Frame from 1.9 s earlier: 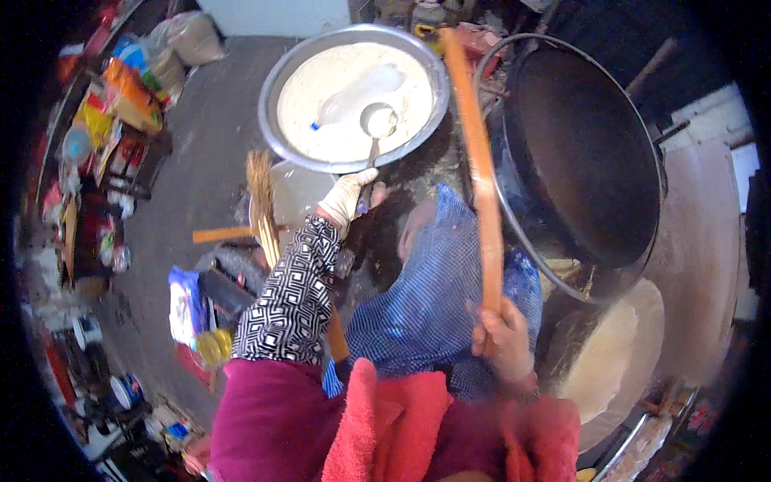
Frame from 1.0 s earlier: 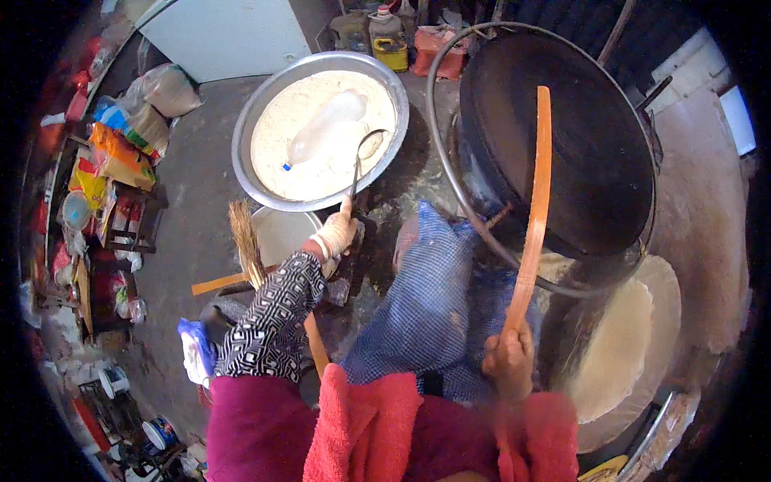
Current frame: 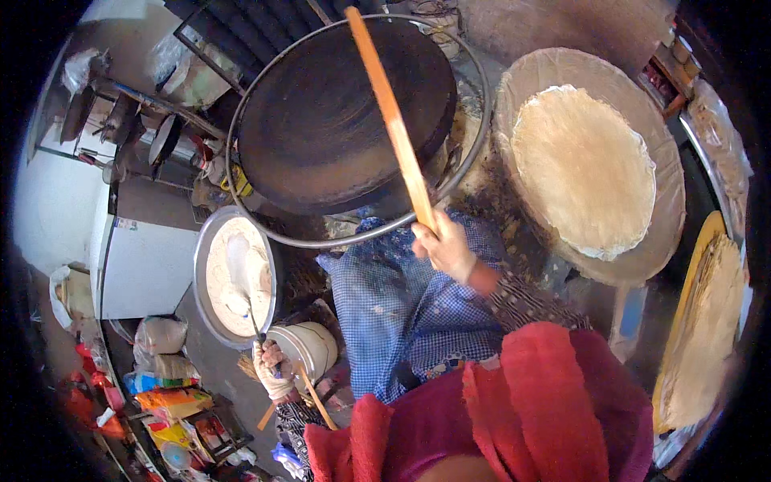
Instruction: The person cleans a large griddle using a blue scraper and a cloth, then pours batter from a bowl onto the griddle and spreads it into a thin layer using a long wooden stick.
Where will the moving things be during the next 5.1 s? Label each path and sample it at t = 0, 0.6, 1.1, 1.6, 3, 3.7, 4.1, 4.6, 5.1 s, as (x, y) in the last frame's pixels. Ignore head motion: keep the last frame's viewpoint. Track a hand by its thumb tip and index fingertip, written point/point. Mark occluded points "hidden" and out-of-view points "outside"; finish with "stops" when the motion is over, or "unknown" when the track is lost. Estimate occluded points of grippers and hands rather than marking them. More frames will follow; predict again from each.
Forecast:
long wooden spreading stick: (393, 118) (419, 92) (421, 92) (450, 93) (373, 154) (404, 113) (401, 117) (385, 115) (412, 103)
metal ladle with blue handle: (252, 311) (345, 156) (362, 165) (246, 271) (267, 315) stops
left hand: (253, 347)/(262, 343) (322, 246)/(325, 210) (331, 239)/(337, 209) (267, 288)/(248, 277) (385, 243)/(369, 224) (380, 241)/(367, 220) (382, 242)/(356, 222) (358, 247)/(332, 229) (325, 242)/(307, 227)
right hand: (415, 227)/(420, 225) (431, 177)/(442, 174) (431, 180)/(442, 174) (470, 184)/(467, 183) (441, 186)/(457, 182) (462, 153)/(474, 146) (468, 153)/(481, 148) (456, 158)/(467, 152) (474, 142)/(487, 137)

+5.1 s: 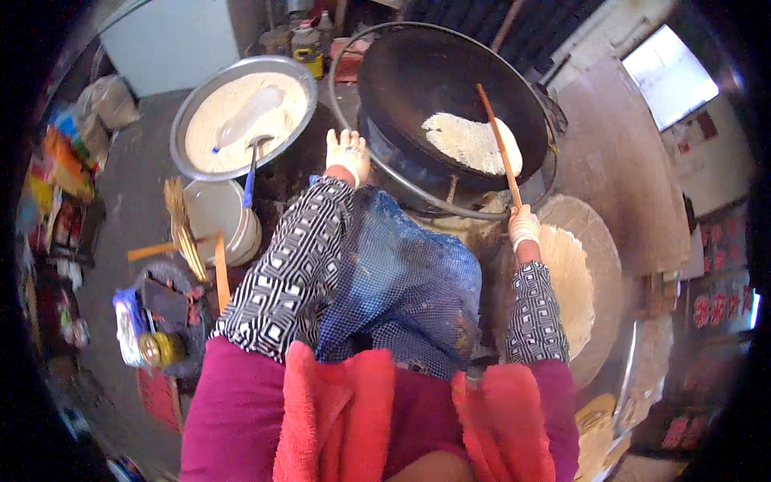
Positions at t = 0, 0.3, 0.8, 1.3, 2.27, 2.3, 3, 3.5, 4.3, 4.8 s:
long wooden spreading stick: (501, 147) (502, 146) (496, 146) (499, 144) (474, 138) (474, 142) (501, 145) (480, 149) (508, 152) (500, 147)
left hand: (363, 161)/(360, 138) (403, 196)/(402, 172) (380, 170)/(380, 153) (373, 168)/(370, 146) (368, 174)/(366, 152) (364, 171)/(363, 150) (406, 199)/(406, 173) (385, 171)/(384, 157) (396, 184)/(396, 171) (363, 168)/(361, 149)
right hand: (512, 206)/(521, 212) (515, 204)/(523, 211) (513, 207)/(520, 213) (509, 204)/(518, 208) (501, 203)/(507, 209) (499, 204)/(505, 210) (517, 209)/(524, 213) (505, 216)/(514, 219) (518, 213)/(523, 217) (511, 205)/(516, 210)

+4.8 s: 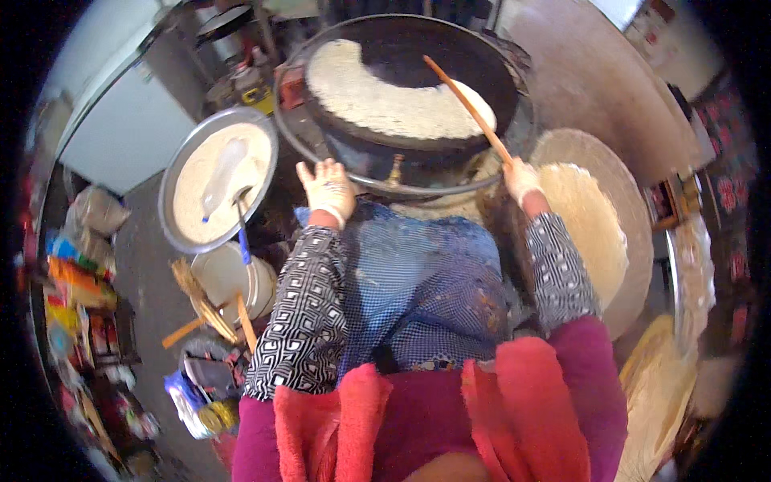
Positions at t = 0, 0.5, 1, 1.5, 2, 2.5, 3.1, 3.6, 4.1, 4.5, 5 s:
long wooden spreading stick: (472, 110) (444, 117) (459, 109) (475, 110) (470, 114) (470, 115) (475, 111) (484, 110) (465, 109) (489, 112) (480, 119)
large round black griddle with metal ring handle: (407, 82) (423, 85) (419, 82) (416, 82) (410, 92) (402, 92) (418, 79) (418, 77) (405, 82) stops
left hand: (344, 185)/(336, 167) (358, 200)/(352, 167) (378, 204)/(369, 177) (360, 191)/(350, 170) (404, 201)/(389, 181) (377, 200)/(371, 178) (355, 195)/(341, 171) (417, 211)/(403, 180) (379, 197)/(370, 173) (360, 185)/(350, 166) (391, 185)/(386, 170)
right hand: (505, 165)/(511, 167) (488, 169)/(489, 170) (490, 165)/(496, 168) (509, 166)/(517, 167) (508, 168)/(518, 168) (502, 169)/(511, 171) (505, 169)/(513, 169) (512, 167)/(520, 168) (508, 170)/(518, 169) (521, 169)/(530, 171) (524, 177)/(531, 177)

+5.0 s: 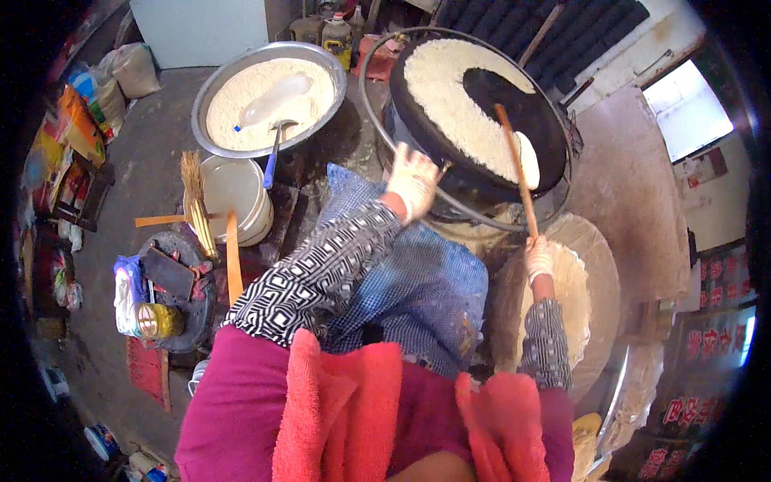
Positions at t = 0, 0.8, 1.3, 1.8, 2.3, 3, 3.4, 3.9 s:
long wooden spreading stick: (519, 171) (526, 173) (528, 173) (518, 169) (528, 170) (518, 167) (531, 172) (504, 158)
left hand: (427, 185)/(428, 171) (403, 183)/(406, 162) (389, 162)/(385, 136) (428, 202)/(431, 182) (403, 176)/(404, 159) (437, 206)/(442, 186) (422, 194)/(426, 175) (406, 173)/(405, 157)

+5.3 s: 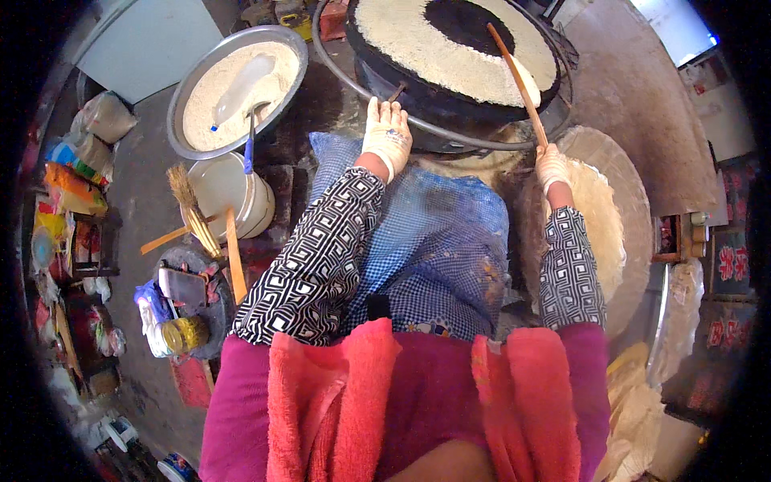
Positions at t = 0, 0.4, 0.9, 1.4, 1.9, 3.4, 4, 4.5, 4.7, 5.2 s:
long wooden spreading stick: (523, 88) (508, 81) (513, 82) (504, 133) (497, 83) (473, 87) (513, 85) (514, 76) (484, 68) (516, 71)
large round black griddle with metal ring handle: (455, 42) (455, 44) (459, 38) (450, 37) (462, 27) (465, 31) (462, 51) (458, 42) (457, 36) (456, 30)
left hand: (401, 133)/(399, 109) (380, 123)/(366, 92) (426, 137)/(427, 117) (385, 120)/(383, 101) (411, 138)/(414, 113) (414, 139)/(412, 119) (395, 136)/(393, 108) (355, 107)/(354, 84) (381, 124)/(375, 100) (390, 134)/(391, 110)
right hand: (539, 146)/(546, 151) (526, 146)/(534, 150) (535, 149)/(542, 156) (536, 221)/(545, 224) (526, 150)/(534, 154) (517, 164)/(527, 164) (534, 145)/(540, 151) (541, 140)/(549, 145) (522, 143)/(530, 146) (544, 135)/(551, 142)

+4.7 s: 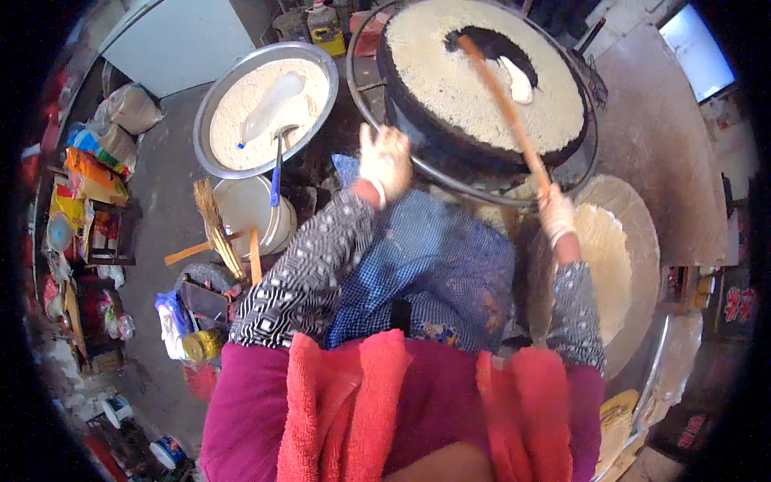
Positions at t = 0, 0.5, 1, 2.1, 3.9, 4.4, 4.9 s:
long wooden spreading stick: (510, 111) (541, 115) (529, 110) (545, 123) (550, 127) (538, 130) (514, 119)
large round black griddle with metal ring handle: (484, 80) (483, 74) (484, 74) (487, 73) (489, 75) (506, 74) (495, 76)
left hand: (404, 164)/(401, 140) (412, 175)/(415, 151) (380, 135)/(379, 114) (405, 171)/(400, 145) (449, 203)/(448, 173) (403, 172)/(405, 147) (375, 150)/(376, 126)
right hand: (540, 190)/(549, 193) (563, 182)/(569, 189) (560, 186)/(568, 190) (565, 192)/(571, 197) (562, 194)/(569, 198) (553, 193)/(556, 199) (542, 188)/(547, 193)

